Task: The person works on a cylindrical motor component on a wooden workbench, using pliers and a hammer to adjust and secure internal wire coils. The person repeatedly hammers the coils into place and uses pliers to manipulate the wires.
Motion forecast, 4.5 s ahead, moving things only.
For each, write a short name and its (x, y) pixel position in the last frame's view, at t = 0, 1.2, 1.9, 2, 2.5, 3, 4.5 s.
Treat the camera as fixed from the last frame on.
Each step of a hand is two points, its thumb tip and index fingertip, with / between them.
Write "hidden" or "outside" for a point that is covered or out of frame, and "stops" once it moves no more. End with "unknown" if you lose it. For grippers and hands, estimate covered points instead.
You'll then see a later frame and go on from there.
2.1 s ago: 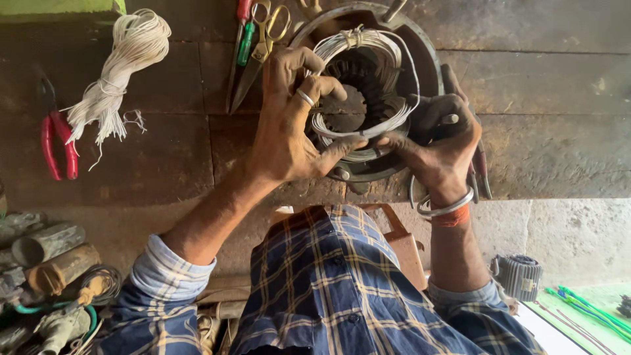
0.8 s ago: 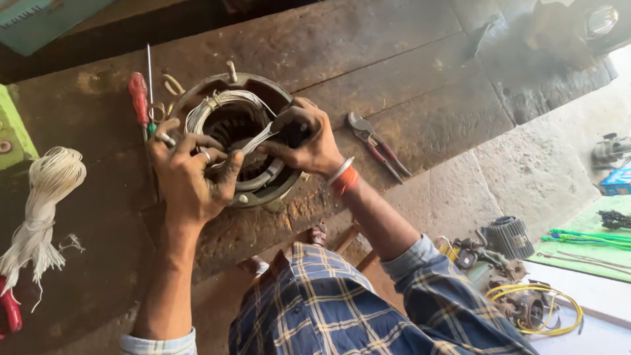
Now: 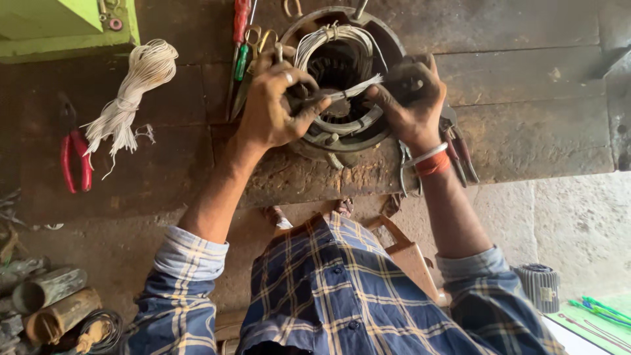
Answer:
pale green cylindrical motor housing with wire coils: (340, 87) (336, 76) (344, 73) (338, 86) (328, 87) (331, 79) (324, 88)
left hand: (327, 103)/(312, 93) (338, 122)/(268, 13) (347, 123)/(311, 39) (341, 123)/(304, 44) (329, 139)/(297, 76) (323, 117)/(287, 75) (337, 143)/(327, 88)
right hand: (368, 91)/(388, 79) (352, 119)/(384, 58) (344, 124)/(375, 84) (342, 123)/(375, 85) (344, 125)/(382, 97) (350, 117)/(386, 113) (342, 132)/(366, 100)

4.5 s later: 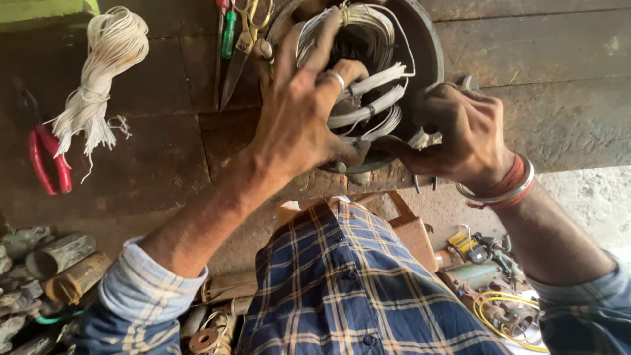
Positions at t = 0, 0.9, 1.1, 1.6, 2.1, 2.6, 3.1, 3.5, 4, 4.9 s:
pale green cylindrical motor housing with wire coils: (355, 81) (357, 90) (354, 85) (350, 84) (361, 97) (366, 97) (371, 94) (389, 88) (343, 86) (338, 79)
left hand: (367, 149)/(358, 79) (362, 144)/(359, 76) (362, 135)/(353, 84) (361, 121)/(343, 81) (360, 81)/(337, 76) (370, 90)/(344, 47) (397, 137)/outside (385, 122)/(388, 38) (436, 208)/(435, 112) (369, 147)/(397, 104)
right hand: (376, 141)/(416, 109) (378, 138)/(429, 86) (376, 129)/(429, 97) (377, 111)/(423, 87) (427, 150)/(457, 89) (424, 118)/(468, 80) (434, 128)/(479, 80) (430, 133)/(477, 87) (391, 128)/(353, 119) (363, 138)/(348, 137)

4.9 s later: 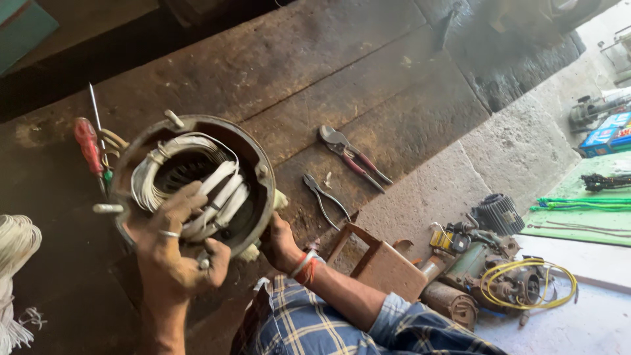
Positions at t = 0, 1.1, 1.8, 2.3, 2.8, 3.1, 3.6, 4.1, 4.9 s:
pale green cylindrical motor housing with wire coils: (195, 187) (201, 180) (185, 166) (227, 218) (212, 188) (228, 144) (226, 115) (228, 133) (232, 127)
left hand: (207, 233)/(199, 197) (181, 213)/(174, 183) (97, 146)/(105, 125) (180, 230)/(184, 210) (154, 156)/(152, 141) (216, 107)/(198, 90) (240, 75)/(214, 52) (192, 115)/(164, 63) (257, 175)/(183, 158)
right hand: (267, 209)/(255, 215) (266, 197)/(249, 197) (229, 201)/(224, 195) (266, 253)/(258, 246) (256, 243)/(252, 229) (271, 185)/(258, 180) (281, 138)/(270, 138) (264, 167)/(273, 109) (270, 176)/(271, 117)

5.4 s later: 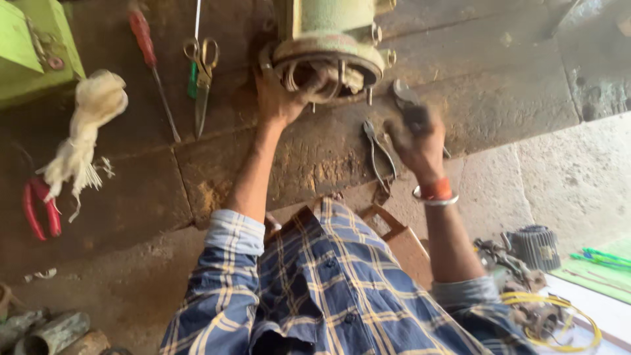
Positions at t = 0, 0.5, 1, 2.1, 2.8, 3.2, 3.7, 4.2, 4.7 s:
small grey metal pliers: (377, 148) (371, 146) (385, 104) (374, 91) (387, 163) (390, 145) stops
left hand: (325, 75)/(270, 37) (329, 73)/(265, 44) (328, 70)/(268, 44) (326, 69)/(264, 41) (324, 71)/(253, 47) (345, 82)/(293, 61) (345, 90)/(292, 62) (363, 86)/(341, 73) (356, 81)/(345, 73)
right hand: (379, 126)/(399, 108) (369, 164)/(369, 156) (402, 128)/(380, 117) (352, 110)/(373, 104) (385, 174)/(391, 165) (380, 118)/(405, 81) (354, 95)/(396, 46) (357, 88)/(394, 49) (360, 90)/(389, 47)

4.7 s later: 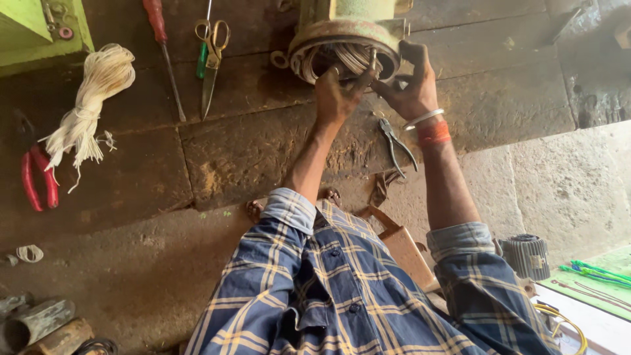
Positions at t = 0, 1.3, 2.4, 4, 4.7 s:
pale green cylindrical motor housing with wire coils: (347, 37) (348, 41) (341, 46) (325, 23) (299, 77)
left hand: (368, 75)/(358, 67) (370, 71)/(360, 62) (372, 78)/(365, 84) (315, 60)/(279, 14) (294, 86)/(288, 51)
right hand: (371, 84)/(402, 45) (371, 83)/(402, 45) (375, 77)/(396, 52) (319, 2)/outside (277, 154)/(276, 139)

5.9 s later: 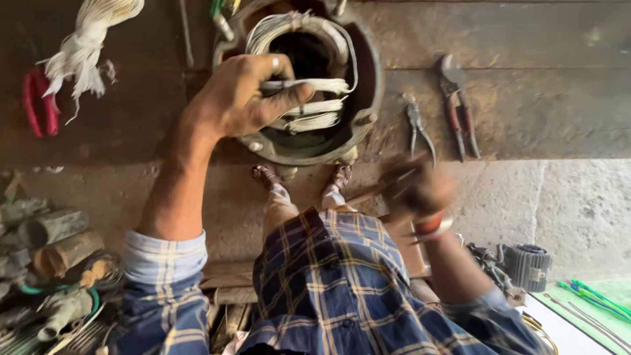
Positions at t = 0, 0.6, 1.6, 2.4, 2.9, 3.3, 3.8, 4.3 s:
pale green cylindrical motor housing with wire coils: (299, 84) (300, 102) (298, 105) (283, 122) stops
cable cutters with dark red handles: (456, 105) (463, 128) (519, 109) (271, 142) (344, 160) (364, 159) (352, 181) (339, 135)
left hand: (303, 97)/(279, 97) (292, 91)/(304, 83) (289, 78)/(295, 82) (307, 32)/outside (314, 248)/(343, 64) (410, 151)/(328, 73) (405, 152)/(327, 36) (393, 119)/outside
right hand: (379, 179)/(388, 166) (455, 166)/(471, 154) (618, 161)/(585, 139) (356, 338)/(349, 234) (379, 209)/(404, 151) (365, 243)/(465, 92) (284, 296)/(378, 133) (295, 278)/(415, 26)

